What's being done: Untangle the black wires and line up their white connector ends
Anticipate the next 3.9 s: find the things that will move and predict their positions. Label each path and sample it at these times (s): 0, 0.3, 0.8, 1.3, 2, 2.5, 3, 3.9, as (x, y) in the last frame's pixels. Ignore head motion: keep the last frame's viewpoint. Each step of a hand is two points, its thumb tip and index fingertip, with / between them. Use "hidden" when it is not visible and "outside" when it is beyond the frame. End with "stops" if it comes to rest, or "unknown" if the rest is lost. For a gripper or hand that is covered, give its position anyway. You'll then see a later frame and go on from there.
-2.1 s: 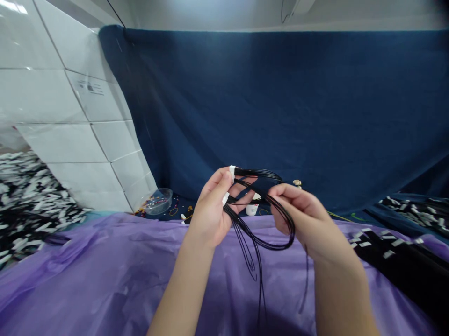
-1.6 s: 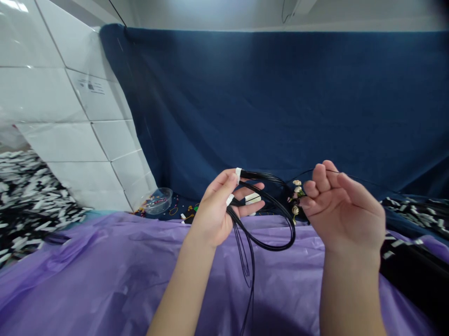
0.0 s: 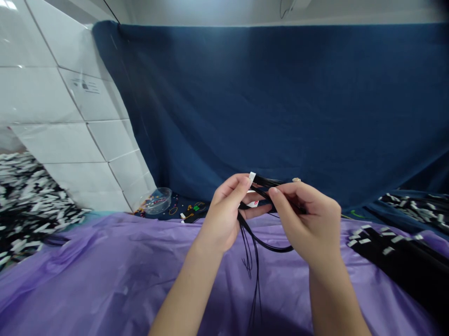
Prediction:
black wire bundle with white connectors: (261, 198) (262, 198) (261, 199) (261, 199) (256, 196) (257, 205) (244, 208) (233, 209)
left hand: (251, 178)/(256, 186) (253, 178)/(257, 184) (252, 178)/(259, 184) (254, 178)/(259, 185) (208, 166)/(226, 170) (210, 172)/(224, 175) (204, 186)/(215, 186) (188, 174)/(193, 172)
right hand: (274, 193)/(271, 200) (272, 194)/(269, 202) (270, 195)/(266, 203) (270, 194)/(267, 199) (257, 218)/(260, 229) (242, 216)/(233, 218) (237, 224)/(230, 226) (237, 222)/(234, 238)

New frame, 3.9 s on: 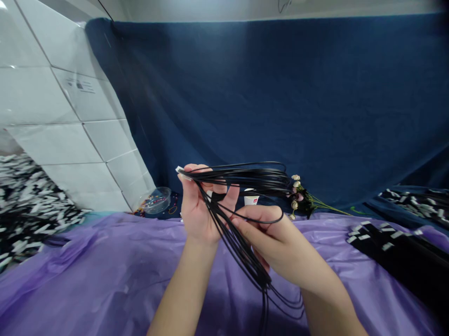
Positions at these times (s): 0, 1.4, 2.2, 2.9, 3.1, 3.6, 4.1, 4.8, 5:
black wire bundle with white connectors: (228, 207) (224, 205) (229, 208) (241, 204) (242, 203) (247, 205) (234, 197) (240, 194) (247, 191)
left hand: (183, 173)/(187, 171) (179, 170)/(184, 178) (182, 178)/(194, 179) (205, 177)/(218, 179) (206, 174)/(223, 177) (222, 179)/(238, 180) (196, 163)/(203, 162) (206, 164)/(212, 164) (218, 164)/(229, 169)
right hand: (232, 221)/(230, 237) (222, 218)/(220, 224) (221, 221)/(222, 228) (221, 209)/(221, 210) (225, 205)/(221, 204) (231, 203)/(226, 200) (240, 211)/(238, 212) (370, 188)/(347, 181) (394, 184)/(362, 191)

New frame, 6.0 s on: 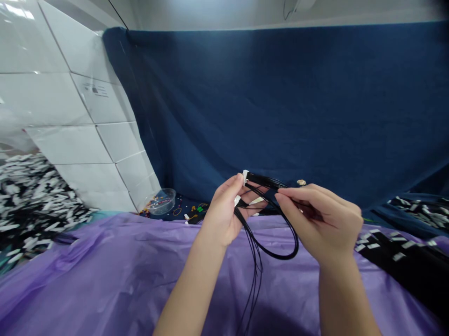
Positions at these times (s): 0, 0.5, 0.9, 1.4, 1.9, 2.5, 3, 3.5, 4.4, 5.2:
black wire bundle with white connectors: (267, 200) (265, 200) (266, 200) (266, 202) (267, 205) (268, 204) (268, 200) (263, 197) (263, 195) (256, 194)
left hand: (245, 173)/(256, 180) (244, 172)/(253, 181) (245, 173)/(255, 180) (249, 174)/(256, 180) (255, 177)/(257, 186) (258, 178)/(258, 187) (249, 176)/(254, 181) (232, 169)/(242, 173) (230, 170)/(240, 172) (220, 167)/(232, 168)
right hand: (281, 197)/(279, 198) (282, 199)/(280, 201) (281, 198)/(280, 200) (277, 198)/(275, 197) (275, 199)/(270, 199) (275, 198)/(269, 198) (281, 199)/(283, 193) (267, 222)/(286, 230) (273, 205)/(281, 205) (254, 214)/(276, 181)

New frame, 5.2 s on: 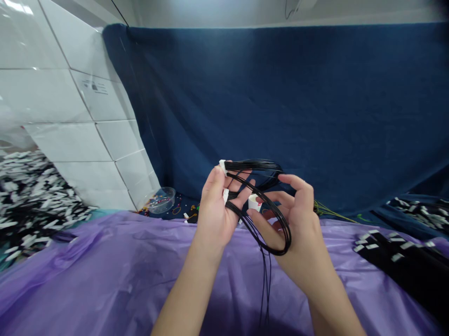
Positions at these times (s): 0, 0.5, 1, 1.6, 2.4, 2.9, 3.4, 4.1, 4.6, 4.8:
black wire bundle with white connectors: (257, 193) (257, 194) (261, 193) (269, 197) (267, 195) (271, 200) (271, 200) (273, 206) (277, 207) (278, 205)
left hand: (220, 165)/(233, 167) (222, 164)/(232, 167) (227, 166)/(238, 170) (239, 172)/(248, 175) (232, 169)/(242, 172) (249, 173)/(258, 180) (249, 173)/(256, 181) (254, 176)/(262, 182) (259, 179)/(265, 184) (260, 181)/(266, 186)
right hand: (254, 214)/(277, 180) (251, 214)/(248, 222) (262, 206)/(262, 207) (347, 170)/(336, 167) (299, 196)/(302, 191) (281, 198)/(280, 199) (280, 200)/(279, 206) (279, 205)/(287, 227) (283, 206)/(293, 225) (286, 204)/(297, 221)

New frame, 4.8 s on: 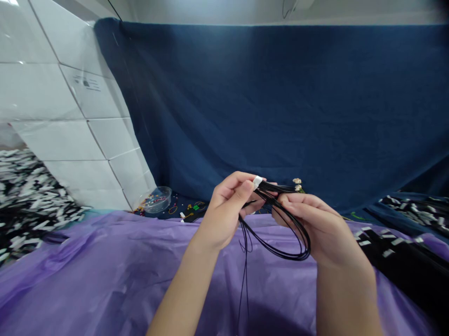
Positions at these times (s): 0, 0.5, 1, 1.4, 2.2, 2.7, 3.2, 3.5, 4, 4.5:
black wire bundle with white connectors: (273, 203) (273, 205) (271, 205) (260, 198) (257, 198) (254, 193) (251, 205) (250, 207) (246, 207) (247, 201)
left hand: (255, 179)/(261, 184) (258, 180)/(264, 186) (258, 179)/(263, 185) (258, 180)/(263, 182) (254, 179)/(258, 183) (215, 165)/(226, 166) (203, 167)/(218, 173) (206, 166)/(222, 175) (207, 166)/(220, 174) (212, 164)/(225, 170)
right hand: (280, 202)/(291, 219) (282, 201)/(295, 220) (276, 196)/(279, 218) (268, 196)/(270, 206) (263, 192)/(269, 203) (271, 217)/(277, 224) (241, 220)/(230, 221) (244, 221)/(231, 220) (242, 217)/(231, 214) (254, 212)/(248, 209)

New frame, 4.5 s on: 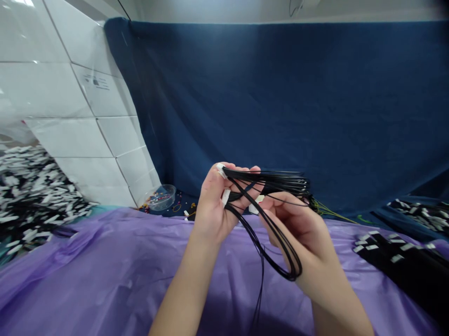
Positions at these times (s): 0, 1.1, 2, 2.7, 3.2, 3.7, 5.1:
black wire bundle with white connectors: (255, 201) (265, 196) (273, 197) stops
left hand: (220, 163)/(233, 169) (237, 167)/(246, 171) (255, 174)/(263, 179) (255, 173)/(260, 182) (259, 174)/(263, 183) (265, 176)/(268, 186) (238, 167)/(249, 168)
right hand: (262, 212)/(256, 208) (385, 175)/(371, 165) (287, 201)/(284, 197) (287, 199)/(283, 195) (282, 198)/(280, 197) (282, 196)/(278, 198) (259, 215)/(249, 213)

